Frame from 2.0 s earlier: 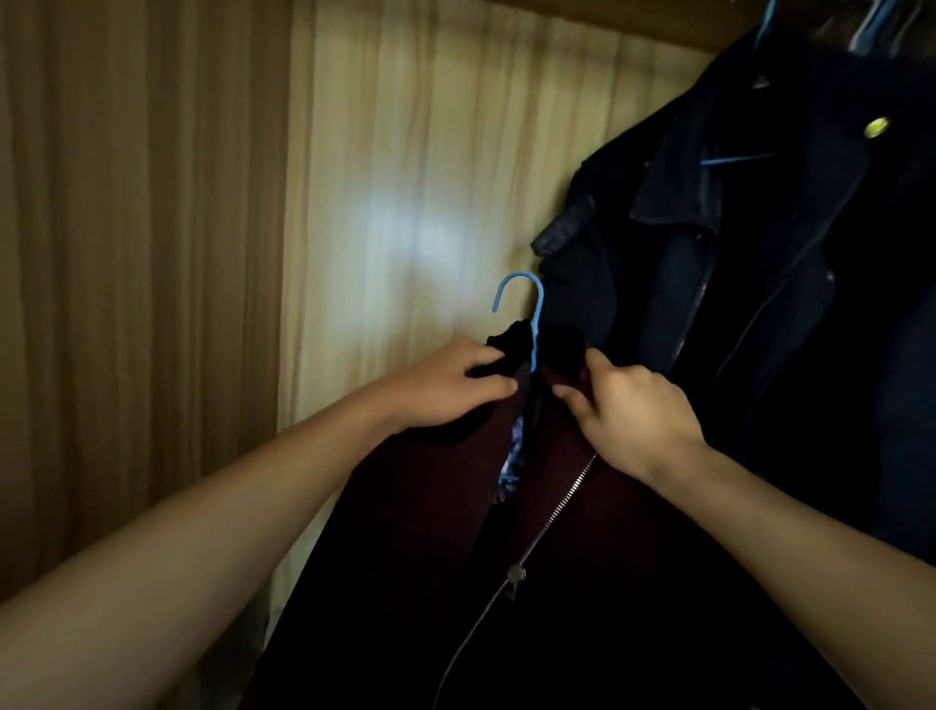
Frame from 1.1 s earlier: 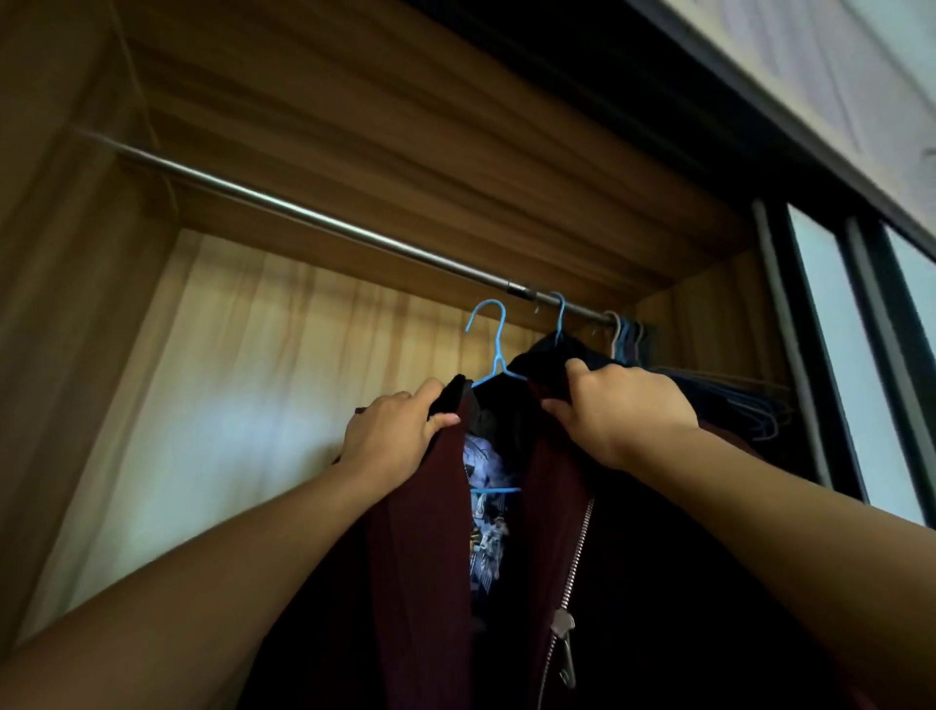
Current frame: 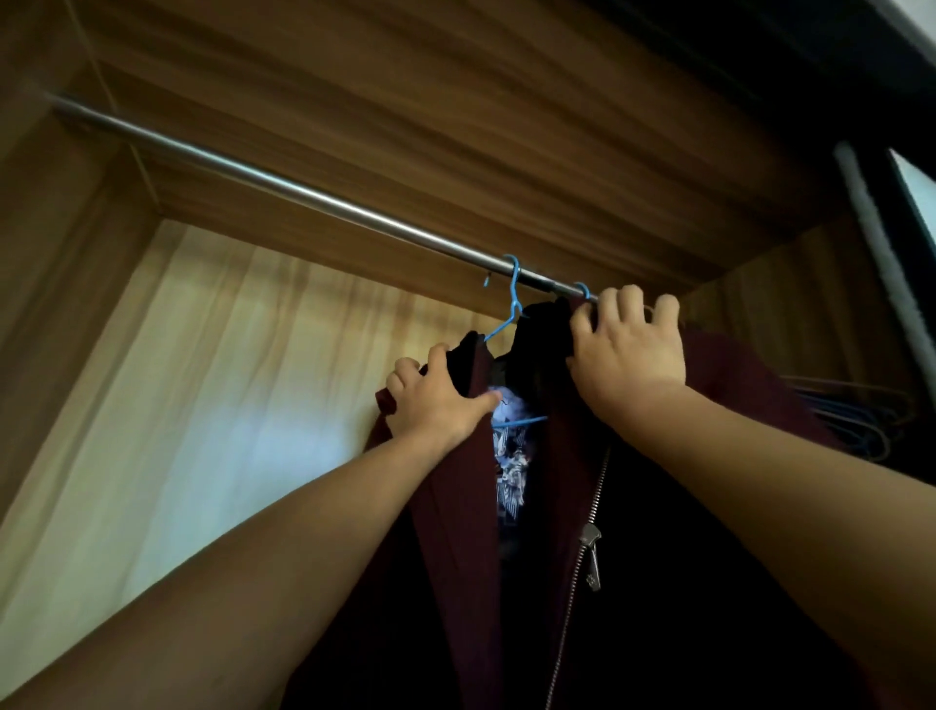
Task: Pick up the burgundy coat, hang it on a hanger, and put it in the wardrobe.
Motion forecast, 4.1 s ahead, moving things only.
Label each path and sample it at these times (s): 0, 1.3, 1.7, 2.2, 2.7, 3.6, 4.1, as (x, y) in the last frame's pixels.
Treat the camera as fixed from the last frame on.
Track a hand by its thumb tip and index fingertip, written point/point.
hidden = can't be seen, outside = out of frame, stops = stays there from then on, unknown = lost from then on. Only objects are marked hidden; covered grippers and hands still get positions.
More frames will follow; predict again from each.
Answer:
burgundy coat: (548, 556) (523, 574) (512, 569) (535, 585) (538, 580) (525, 576) (550, 580)
left hand: (497, 391)/(447, 349) (438, 356)/(435, 359) (480, 355)/(487, 340) (461, 426)/(452, 377) (447, 413)/(446, 369) (474, 389)/(492, 362) (503, 443)/(489, 370)
right hand: (571, 352)/(592, 316) (613, 394)/(607, 362) (561, 398)/(555, 362) (532, 446)/(517, 411) (507, 445)/(501, 404) (516, 462)/(501, 423) (597, 437)/(606, 386)

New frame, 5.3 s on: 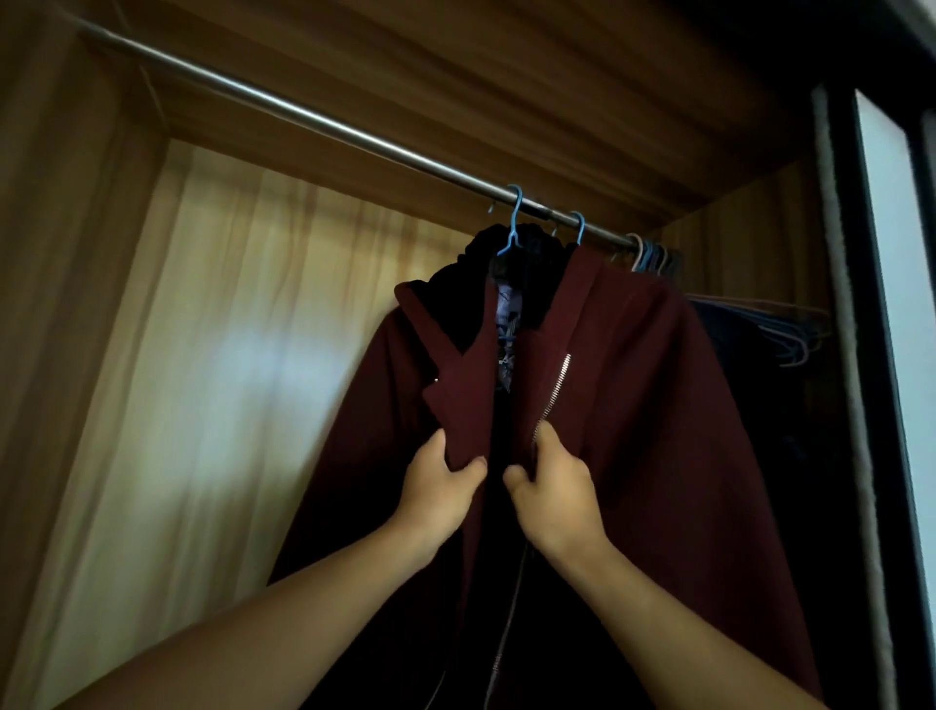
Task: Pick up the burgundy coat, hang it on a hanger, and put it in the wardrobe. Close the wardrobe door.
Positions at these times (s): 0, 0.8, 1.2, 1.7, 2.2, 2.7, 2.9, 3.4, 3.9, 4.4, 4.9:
burgundy coat: (534, 505) (528, 536) (524, 561) (529, 550) (529, 550) (529, 550) (529, 550) (529, 550) hidden hidden hidden
white and taupe sliding wardrobe door: (902, 366) (902, 366) (902, 366) (902, 366) (902, 366) (902, 366) outside outside outside outside outside
left hand: (482, 461)/(478, 438) (460, 571)/(459, 558) outside outside outside outside outside outside outside outside unknown
right hand: (513, 468)/(513, 452) (508, 587)/(521, 554) outside outside outside outside outside outside outside outside outside

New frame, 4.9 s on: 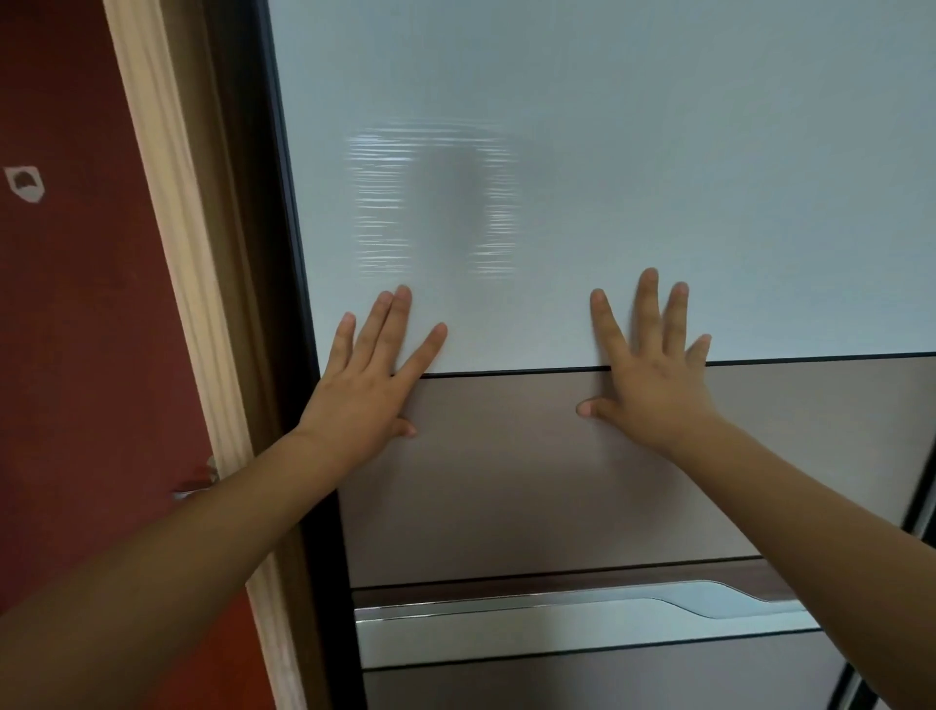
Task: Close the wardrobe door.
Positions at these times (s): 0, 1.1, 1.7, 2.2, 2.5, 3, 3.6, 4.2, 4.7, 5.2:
white and taupe sliding wardrobe door: (643, 363) (567, 346) (567, 346) (567, 346) hidden hidden hidden hidden hidden hidden
sliding wardrobe door with white latch: outside outside outside outside outside outside outside outside (840, 368) (734, 370)
left hand: (411, 430)/(431, 319) (598, 508)/(589, 455) outside outside outside outside outside outside (819, 504)/(917, 430) (649, 523)/(759, 432)
right hand: (576, 412)/(604, 293) (749, 492)/(742, 453) outside outside outside outside outside outside outside outside

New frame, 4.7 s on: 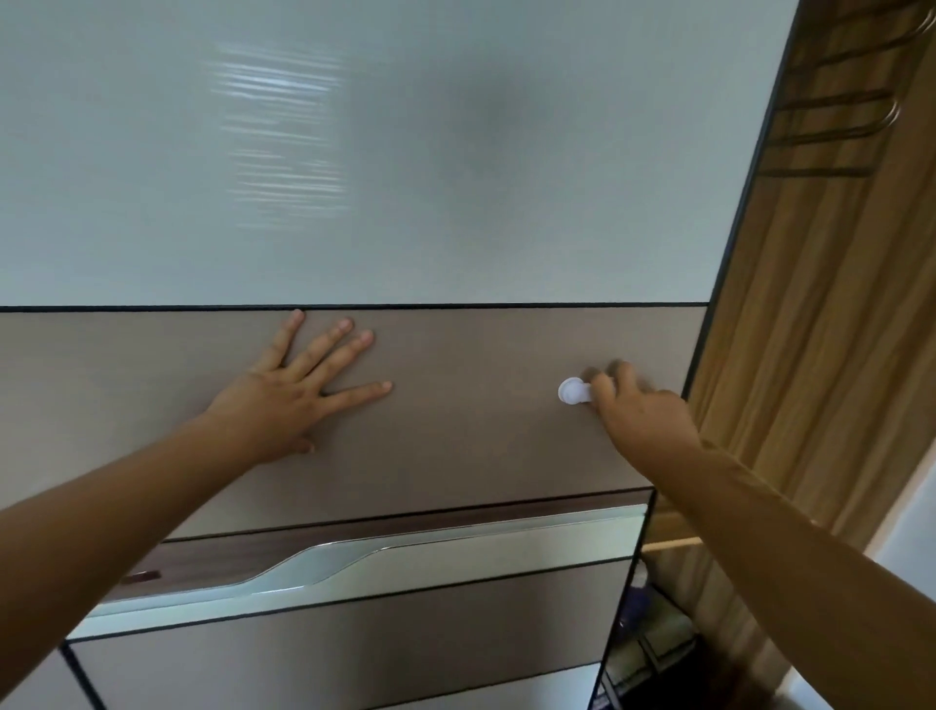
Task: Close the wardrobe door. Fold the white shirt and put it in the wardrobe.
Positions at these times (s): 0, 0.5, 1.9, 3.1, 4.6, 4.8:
sliding wardrobe door with white latch: (351, 310) (221, 308) (85, 309) (29, 690) hidden hidden
left hand: (318, 448)/(381, 372) (125, 471)/(243, 375) outside/(85, 401) unknown
right hand: (626, 417)/(612, 386) (503, 409)/(501, 388) (410, 439)/(385, 388) outside unknown

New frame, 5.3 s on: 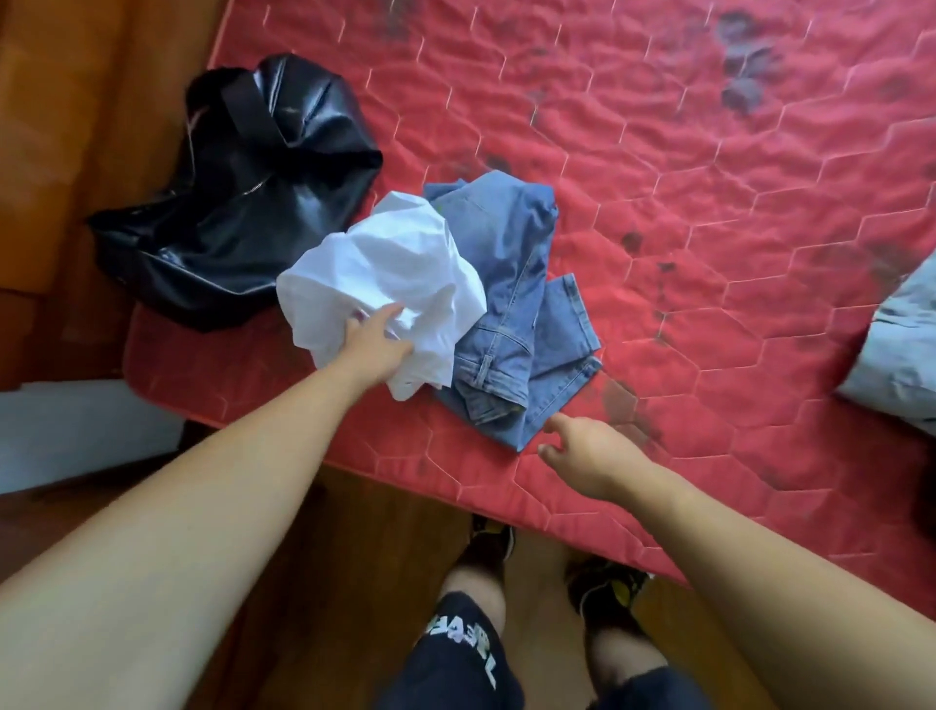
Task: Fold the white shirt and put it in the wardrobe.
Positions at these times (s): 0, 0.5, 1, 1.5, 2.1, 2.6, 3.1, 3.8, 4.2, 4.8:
white shirt: (383, 290) (392, 310) hidden hidden hidden hidden hidden hidden hidden outside
left hand: (405, 343)/(398, 308) (440, 263)/(469, 258) unknown
right hand: (542, 444)/(550, 434) (561, 432)/(589, 371) unknown

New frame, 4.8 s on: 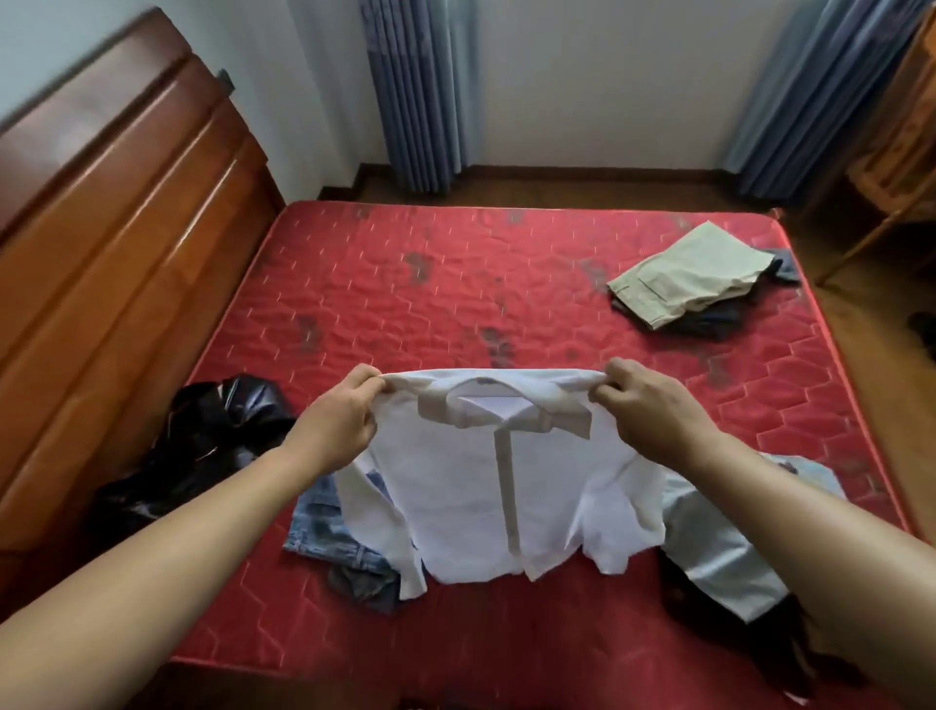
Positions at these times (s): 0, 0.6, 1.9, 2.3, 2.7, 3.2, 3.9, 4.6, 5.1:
white shirt: (497, 476) (497, 410) (502, 448) (500, 451) (502, 453) (503, 458) stops
left hand: (360, 419)/(387, 393) (435, 343)/(433, 306) (449, 575)/(441, 562) (444, 574)/(442, 557) (438, 547)/(423, 532) (422, 549)/(425, 533) (446, 518)/(446, 503) (498, 530)/(505, 508) (543, 572)/(556, 542)
right hand: (631, 414)/(618, 408) (552, 337)/(541, 303) (552, 539)/(561, 525) (552, 539)/(550, 535) (571, 525)/(585, 524) (591, 558)/(595, 539) (552, 485)/(555, 493) (598, 483)/(616, 474) (624, 461)/(627, 469)

